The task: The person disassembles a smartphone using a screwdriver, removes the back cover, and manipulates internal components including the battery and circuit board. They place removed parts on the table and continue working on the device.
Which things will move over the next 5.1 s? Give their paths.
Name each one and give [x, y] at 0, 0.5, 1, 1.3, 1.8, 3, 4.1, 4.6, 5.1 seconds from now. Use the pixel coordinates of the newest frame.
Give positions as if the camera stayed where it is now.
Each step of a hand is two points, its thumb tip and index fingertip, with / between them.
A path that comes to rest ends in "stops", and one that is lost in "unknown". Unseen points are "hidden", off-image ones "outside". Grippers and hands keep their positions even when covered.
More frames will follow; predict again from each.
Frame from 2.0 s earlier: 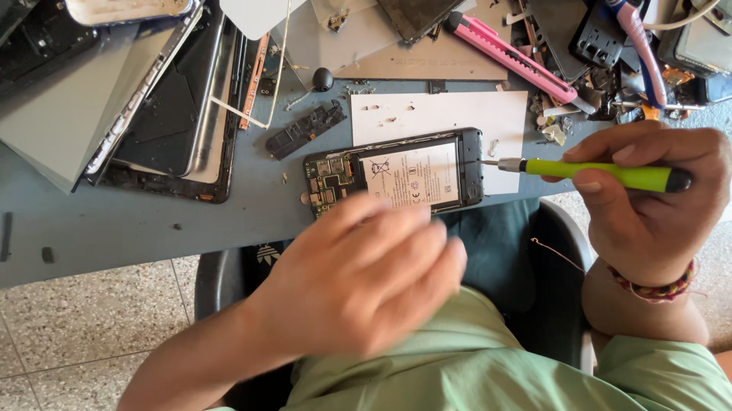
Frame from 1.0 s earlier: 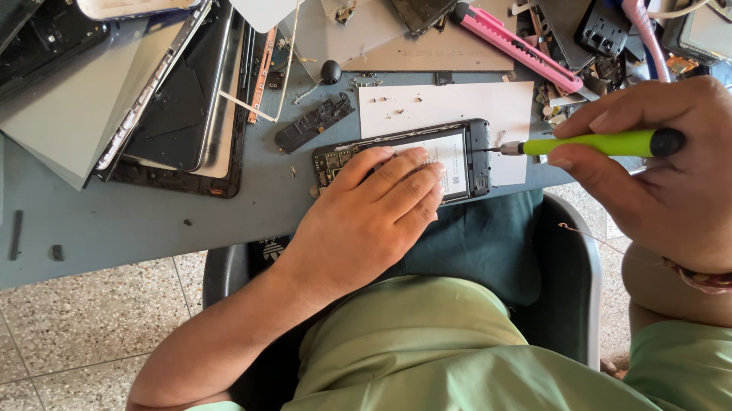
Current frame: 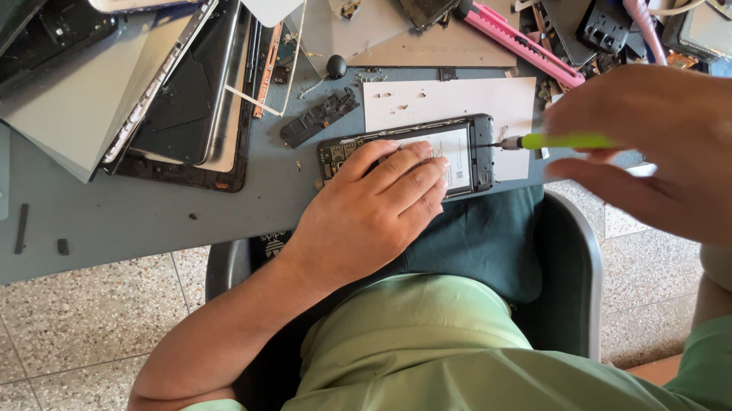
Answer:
green-handled screwdriver: [578, 140] [578, 141] [578, 138] [578, 139] [582, 134] [572, 134] [624, 153] [644, 181] [574, 190]
left hand: [435, 203]/[437, 180] [437, 204]/[439, 179] [438, 204]/[440, 179] [440, 203]/[441, 180] [438, 205]/[440, 180] [440, 212]/[442, 181] [365, 117]/[375, 83] unknown
right hand: [570, 156]/[564, 132] [557, 159]/[554, 124] [562, 151]/[560, 117] [560, 156]/[562, 119] [567, 162]/[571, 112] [568, 160]/[576, 133] [620, 157]/[628, 133] [670, 171]/[627, 165] [523, 197]/[532, 176]

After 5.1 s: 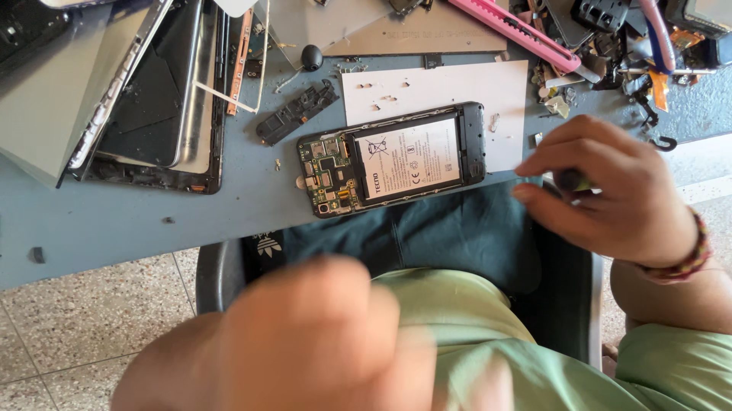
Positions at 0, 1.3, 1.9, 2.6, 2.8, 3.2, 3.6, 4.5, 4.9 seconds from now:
green-handled screwdriver: [575, 180] [553, 150] [487, 64] [665, 152] [650, 152] [629, 172] [628, 145] [579, 159] [554, 139]
black plastic speaker cover: [472, 142] [504, 143] [441, 65] [405, 58] stops
left hand: outside/[519, 355] [423, 197]/[427, 165] [418, 195]/[425, 163] [428, 194]/[459, 140] [446, 200]/[469, 135] [450, 205]/[468, 123] [428, 185]/[466, 124] stops
right hand: [522, 189]/[531, 167] [502, 192]/[503, 90] [427, 115]/[457, 31] outside/[678, 127] [651, 147]/[649, 155] [620, 158]/[627, 140] [581, 151]/[602, 131] [530, 142]/[554, 142] [506, 138]/[533, 123]

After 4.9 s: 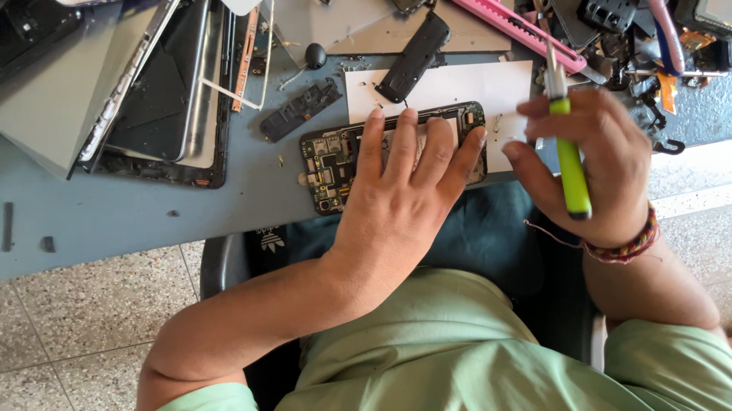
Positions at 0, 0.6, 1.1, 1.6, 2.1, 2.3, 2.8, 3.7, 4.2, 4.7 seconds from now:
green-handled screwdriver: [566, 143] [478, 52] [470, 42] [450, 61] [501, 98] [524, 114] [552, 167] [612, 148] [605, 148] [641, 171]
black plastic speaker cover: [413, 57] [414, 54] [416, 48] [414, 60] [442, 82] [464, 86] [485, 134] [486, 137] [498, 150] [527, 215]
left hand: [437, 187]/[473, 126] [435, 189]/[464, 127] [435, 184]/[468, 124] [436, 185]/[474, 124] [437, 191]/[450, 134] [453, 195]/[433, 177] [439, 196]/[450, 166] [436, 190]/[452, 166] [446, 194]/[450, 179] [472, 240]/[475, 229]
right hand: [516, 141]/[545, 126] [435, 89]/[464, 32] [439, 85]/[452, 28] [439, 73]/[432, 63] [467, 98]/[466, 90] [486, 108]/[493, 122] [495, 149]/[523, 165] [535, 158]/[606, 132] [530, 168]/[592, 139] [574, 204]/[639, 163]

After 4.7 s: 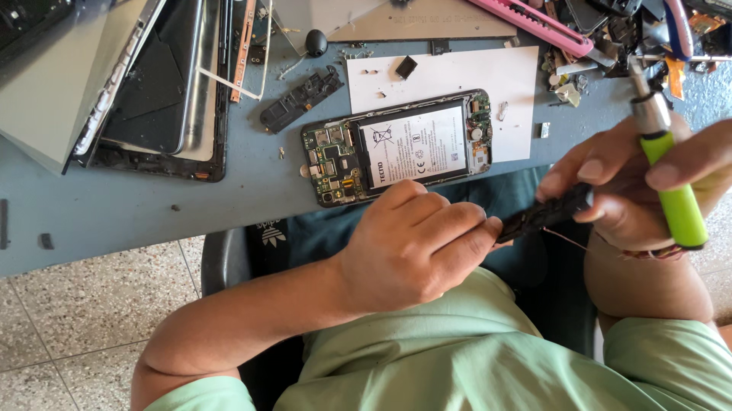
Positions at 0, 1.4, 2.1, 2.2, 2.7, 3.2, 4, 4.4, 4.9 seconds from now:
green-handled screwdriver: [667, 166] [577, 91] [545, 94] [540, 93] [528, 104] [528, 102] [543, 119] [596, 123] [572, 152]
opened smartphone with exposed battery: [397, 147] [392, 148] [392, 146] [392, 146] [392, 147] [392, 147] [393, 160] [411, 175] [392, 161]
black plastic speaker cover: [543, 213] [491, 132] [477, 130] [476, 129] [477, 131] [474, 132] [477, 150] [508, 167] [493, 137]
left hand: [486, 240]/[489, 229] [448, 195]/[453, 169] [457, 184]/[464, 160] [458, 187]/[466, 158] [450, 191]/[461, 159] [439, 176]/[445, 127] [441, 168]/[444, 156] [472, 178]/[481, 162] [430, 173]/[477, 139]
right hand: [592, 201]/[665, 157] [512, 108]/[560, 86] [488, 104]/[524, 86] [485, 106]/[520, 88] [477, 102]/[511, 94] [478, 100]/[512, 95] [484, 133]/[519, 104] [528, 153]/[577, 105] [513, 183]/[554, 148]

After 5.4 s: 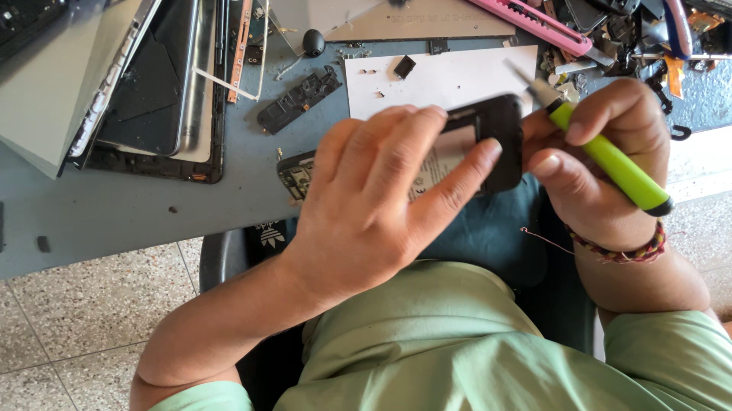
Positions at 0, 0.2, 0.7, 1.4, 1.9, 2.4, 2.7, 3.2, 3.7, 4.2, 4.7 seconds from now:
green-handled screwdriver: [595, 143] [596, 140] [606, 109] [581, 108] [583, 110] [518, 118] [502, 116] [561, 112] [561, 145] [560, 151] [559, 152]
black plastic speaker cover: [503, 139] [510, 153] [493, 151] [480, 148] [475, 137] stops
left hand: [443, 176]/[490, 141] [463, 178]/[496, 151] [450, 175]/[473, 148] [445, 177]/[452, 145] [431, 182]/[440, 147] [441, 198]/[457, 149] [443, 197]/[458, 148] [434, 163]/[420, 140] [424, 147]/[422, 125] [419, 150]/[421, 136] [423, 146]/[417, 136]
right hand: [537, 164]/[579, 129] [532, 155]/[588, 125] [568, 108]/[592, 105] [554, 98]/[561, 88] [568, 114]/[551, 67] [506, 127]/[532, 101] [487, 124]/[508, 99] [554, 122]/[578, 92] [555, 159]/[577, 128] [556, 166]/[576, 139] [552, 165]/[571, 139]

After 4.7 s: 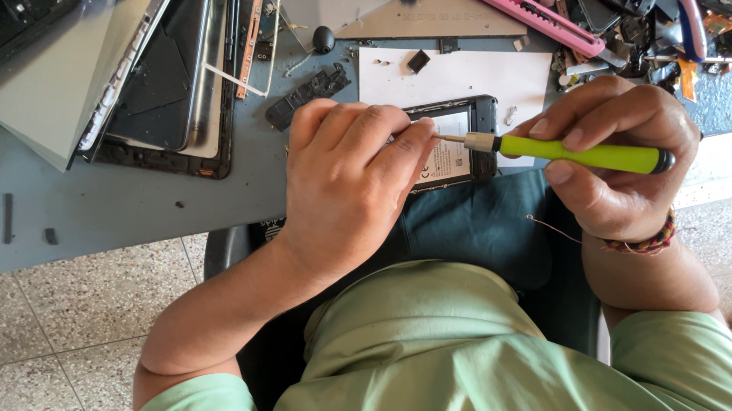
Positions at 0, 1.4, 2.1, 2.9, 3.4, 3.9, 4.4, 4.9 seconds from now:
green-handled screwdriver: [566, 151] [628, 99] [603, 67] [589, 85] [597, 84] [595, 82] [596, 86] [588, 64]
opened smartphone with exposed battery: [406, 150] [402, 153] [402, 152] [400, 152] [401, 153] [400, 153] [402, 153] [392, 144]
left hand: [428, 143]/[423, 132] [462, 199]/[451, 189] [463, 198]/[461, 182] [457, 199]/[453, 185] [457, 199]/[453, 187] [457, 199]/[453, 186] [456, 201]/[451, 188] [453, 190]/[445, 177]
right hand: [558, 163]/[578, 137] [620, 116]/[674, 77] [579, 94]/[607, 41] [557, 88]/[562, 55] [574, 90]/[578, 57] [576, 99]/[588, 59] [574, 90]/[590, 55] [568, 85]/[588, 26]

